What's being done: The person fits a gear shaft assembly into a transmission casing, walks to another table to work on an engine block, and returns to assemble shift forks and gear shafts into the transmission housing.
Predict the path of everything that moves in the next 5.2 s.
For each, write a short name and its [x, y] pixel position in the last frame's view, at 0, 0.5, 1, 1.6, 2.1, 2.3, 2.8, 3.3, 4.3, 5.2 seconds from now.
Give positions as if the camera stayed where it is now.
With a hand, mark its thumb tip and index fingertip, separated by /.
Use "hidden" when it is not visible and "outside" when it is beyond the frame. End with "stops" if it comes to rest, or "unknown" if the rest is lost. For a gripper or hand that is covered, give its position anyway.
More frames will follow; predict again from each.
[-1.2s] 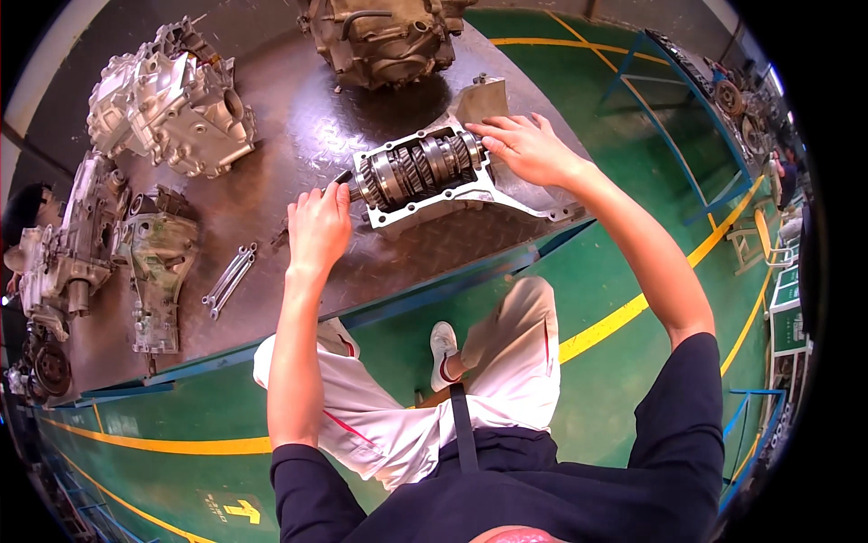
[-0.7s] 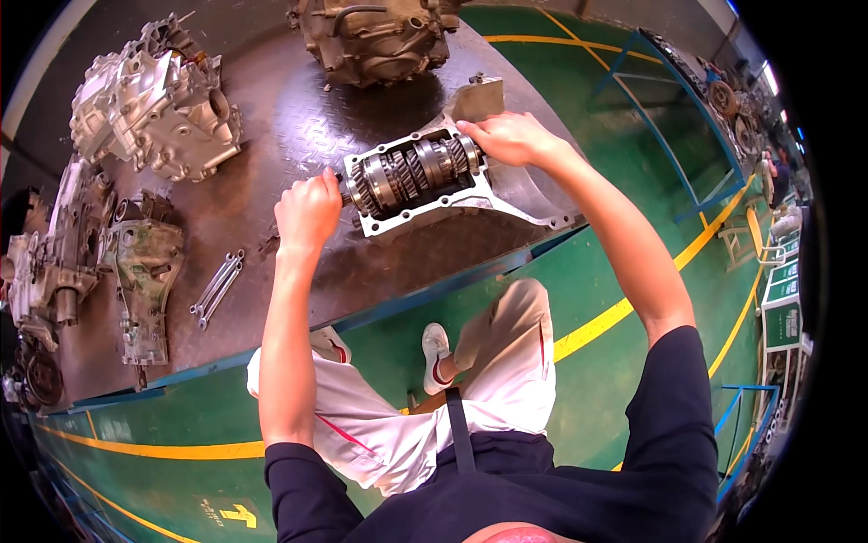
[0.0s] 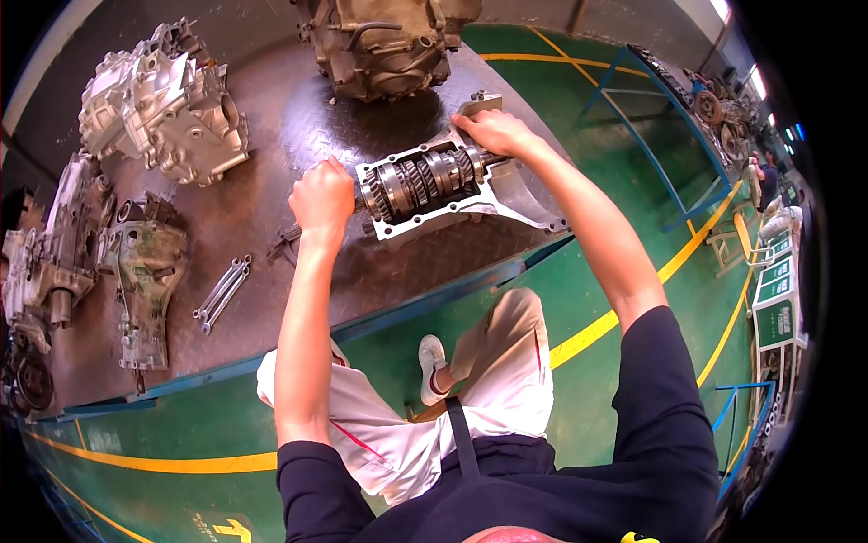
left hand: [333, 159]/[327, 179] [338, 166]/[335, 186] [350, 181]/[345, 190] [357, 202]/[350, 195] [370, 238]/[355, 205] [377, 233]/[356, 202] [385, 192]/[365, 167] [392, 145]/[378, 137] [404, 183]/[382, 149] [391, 165]/[378, 137]
right hand: [455, 119]/[477, 133] [458, 113]/[478, 132] [466, 137]/[484, 156] [484, 162]/[476, 140] [493, 195]/[494, 160] [490, 190]/[498, 150] [421, 184]/[428, 137] [405, 150]/[394, 130] [412, 176]/[417, 144] [394, 151]/[396, 137]

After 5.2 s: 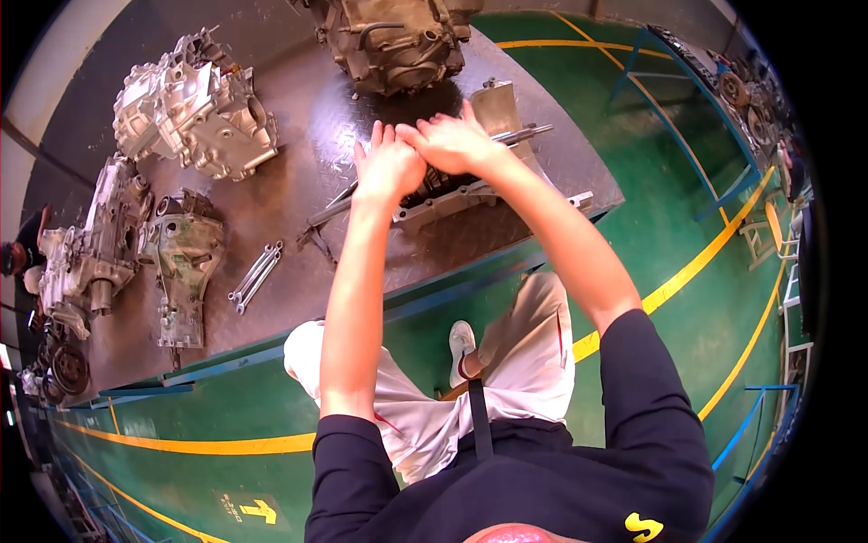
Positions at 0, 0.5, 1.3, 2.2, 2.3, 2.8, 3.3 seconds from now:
steel gear shaft assembly: [433, 174] [429, 172] [450, 171] [458, 155] stops
left hand: [410, 154]/[398, 128] [404, 150]/[391, 143] [357, 199]/[350, 206] [359, 220]/[349, 201] [343, 218]/[336, 200] [336, 198]/[335, 204] [345, 204]/[341, 203]
right hand: [411, 141]/[414, 128] [413, 146]/[432, 149] [545, 148]/[542, 136] [573, 123]/[569, 116] [570, 123]/[565, 115] [564, 115]/[562, 126] [556, 118]/[555, 121]

